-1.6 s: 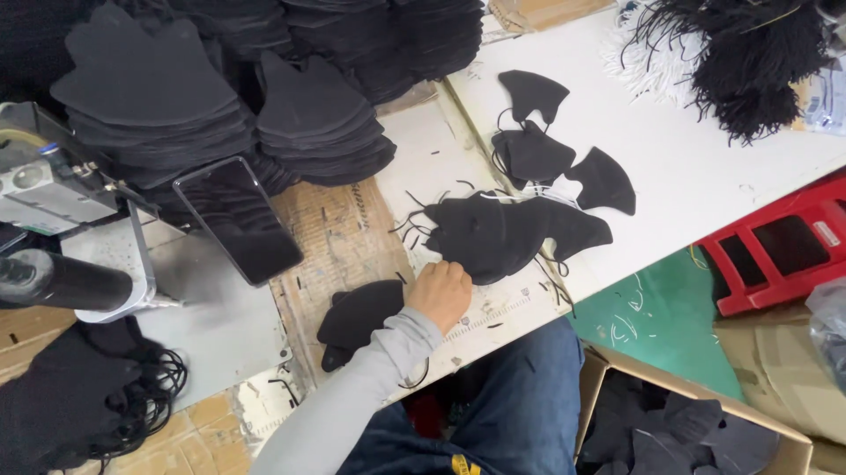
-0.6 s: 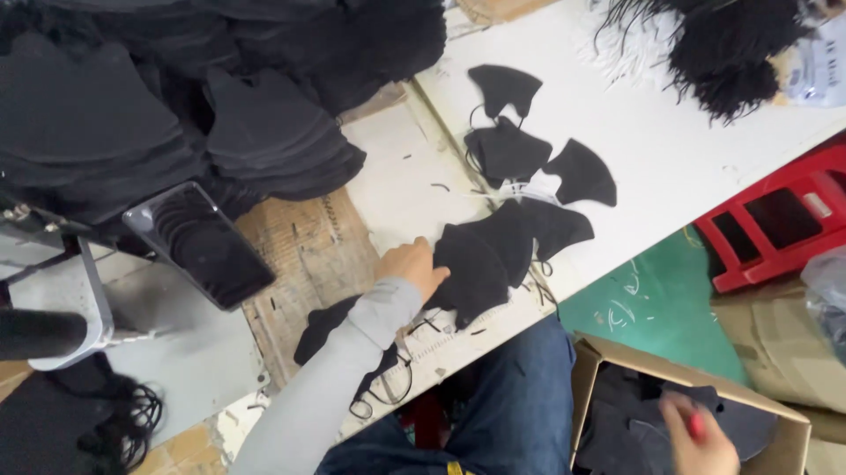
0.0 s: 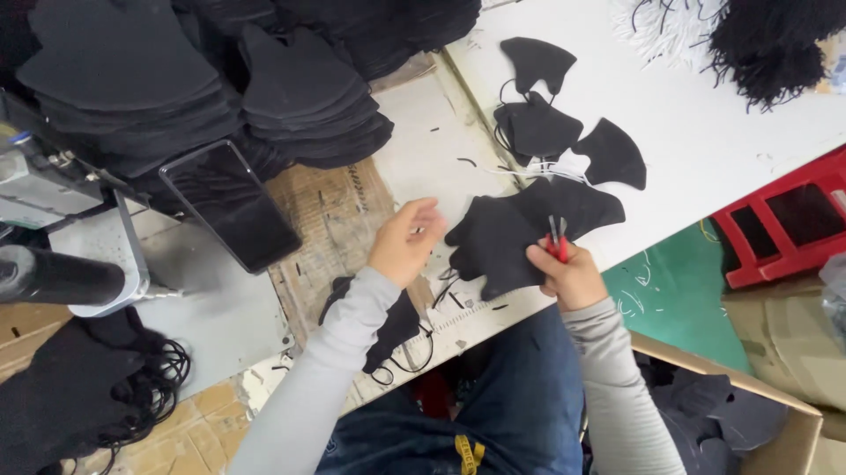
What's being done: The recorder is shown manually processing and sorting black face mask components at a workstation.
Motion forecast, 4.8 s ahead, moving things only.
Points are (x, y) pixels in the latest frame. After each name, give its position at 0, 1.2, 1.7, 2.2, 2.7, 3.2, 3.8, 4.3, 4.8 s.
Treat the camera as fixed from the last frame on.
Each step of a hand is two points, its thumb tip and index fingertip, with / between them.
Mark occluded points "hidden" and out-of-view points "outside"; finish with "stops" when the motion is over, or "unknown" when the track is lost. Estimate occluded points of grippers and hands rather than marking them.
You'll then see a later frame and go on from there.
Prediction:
red thread snips: (558, 241) (646, 336) (567, 255) (617, 340) (520, 358) (517, 362) (556, 364) (542, 365) (562, 253)
black face mask: hidden (482, 221) (502, 243) (511, 261) (533, 283) (531, 290) (490, 281) (484, 282) (376, 307)
left hand: (442, 226)/(436, 206) (457, 222)/(446, 222) (487, 264)/(487, 252) (491, 283)/(490, 281) (511, 309)/(498, 311) (510, 315)/(500, 312) (477, 301)/(488, 306) (470, 303)/(488, 302) (364, 315)/(331, 289)
right hand: (531, 253)/(537, 252) (620, 331)/(615, 321) (537, 268)/(539, 285) (611, 351)/(585, 325) (516, 371)/(523, 337) (511, 374)/(520, 340) (549, 376)/(556, 338) (534, 382)/(542, 341) (541, 256)/(574, 242)

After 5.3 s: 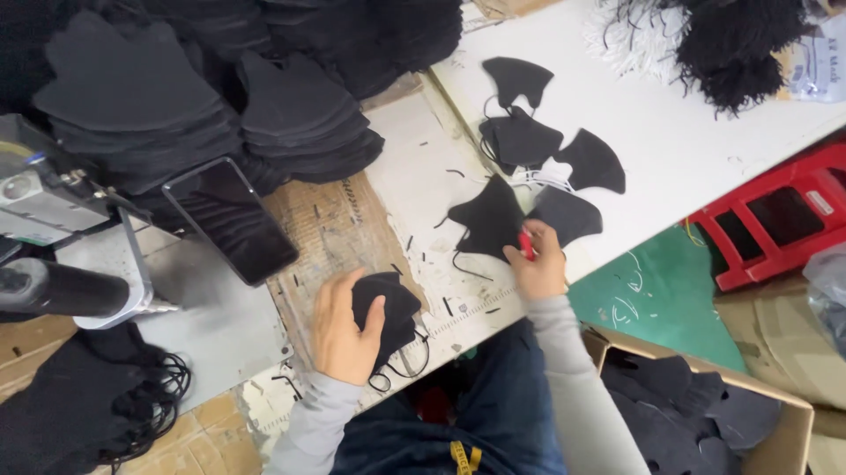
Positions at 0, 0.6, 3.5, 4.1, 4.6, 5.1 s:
red thread snips: (526, 243) (607, 246) (573, 188) (613, 168) (689, 209) (628, 232)
black face mask: (594, 161) (594, 161) (594, 161) (584, 165) (644, 188) (703, 291)
black face mask: (489, 219) (560, 245) hidden hidden hidden hidden
black face mask: (385, 311) (364, 301) stops
left hand: (378, 298)/(357, 268) (473, 307)/(478, 308) unknown
right hand: (512, 251)/(531, 228) (585, 258)/(584, 251) (567, 197)/(577, 195) (598, 177)/(620, 175) (659, 218)/(668, 223) (676, 276)/(655, 282)

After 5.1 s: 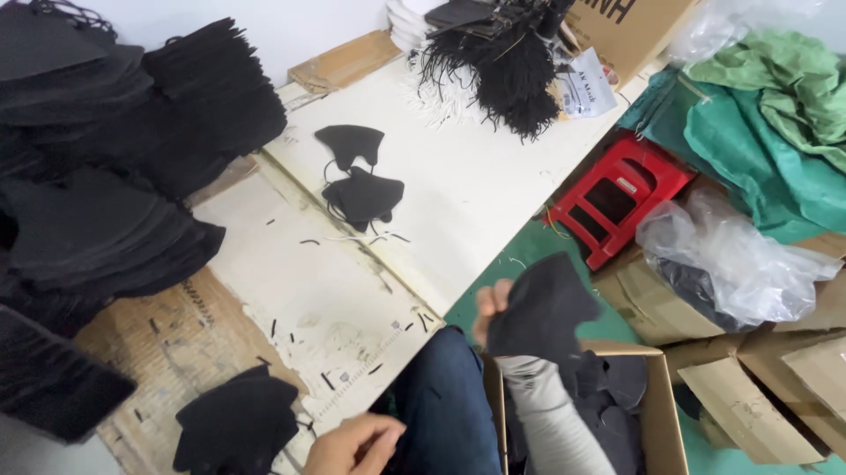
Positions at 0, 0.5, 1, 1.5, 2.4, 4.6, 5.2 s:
red thread snips: (489, 260) (442, 298) (405, 235) (403, 183) (436, 287) hidden (426, 403)
black face mask: (350, 142) (350, 142) (350, 142) (350, 142) (350, 142) (412, 184) (348, 334)
black face mask: (543, 310) (334, 417) (278, 397) (228, 425) (228, 425) hidden hidden
black face mask: (365, 195) (365, 195) (390, 208) (396, 245) (377, 313) hidden hidden
right hand: (528, 296)/(514, 307) (418, 302)/(412, 300) (403, 236)/(400, 223) (385, 202)/(382, 203) (408, 304)/(398, 298) unknown

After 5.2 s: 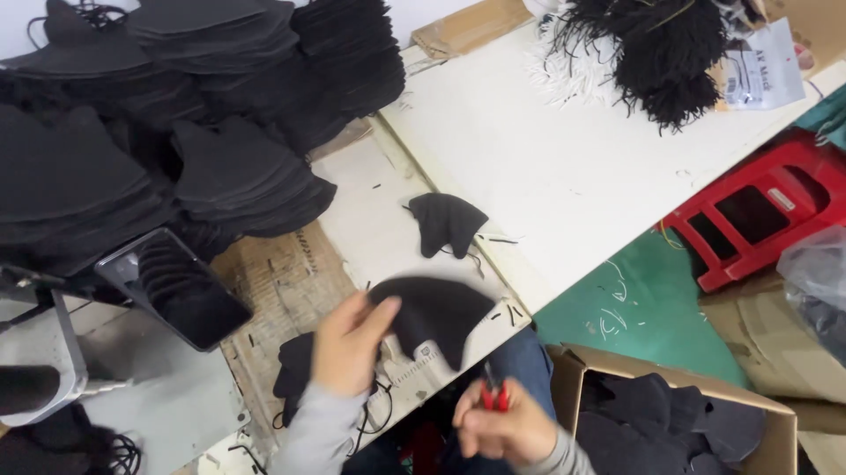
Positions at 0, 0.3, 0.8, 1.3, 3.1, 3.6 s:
red thread snips: (493, 392) (518, 252) (511, 238) (596, 392) (418, 215) (595, 312)
black face mask: (434, 311) (340, 365) (312, 412) stops
black face mask: (447, 222) (447, 222) (449, 250) (511, 394) (398, 185) hidden
left hand: (396, 306)/(394, 313) (318, 360)/(306, 352) (370, 333)/(334, 291) (468, 434)/(470, 417) unknown
right hand: (472, 405)/(464, 407) (496, 257)/(501, 248) (482, 261)/(486, 258) (553, 395)/(559, 391) (430, 198)/(414, 191) (589, 316)/(560, 307)

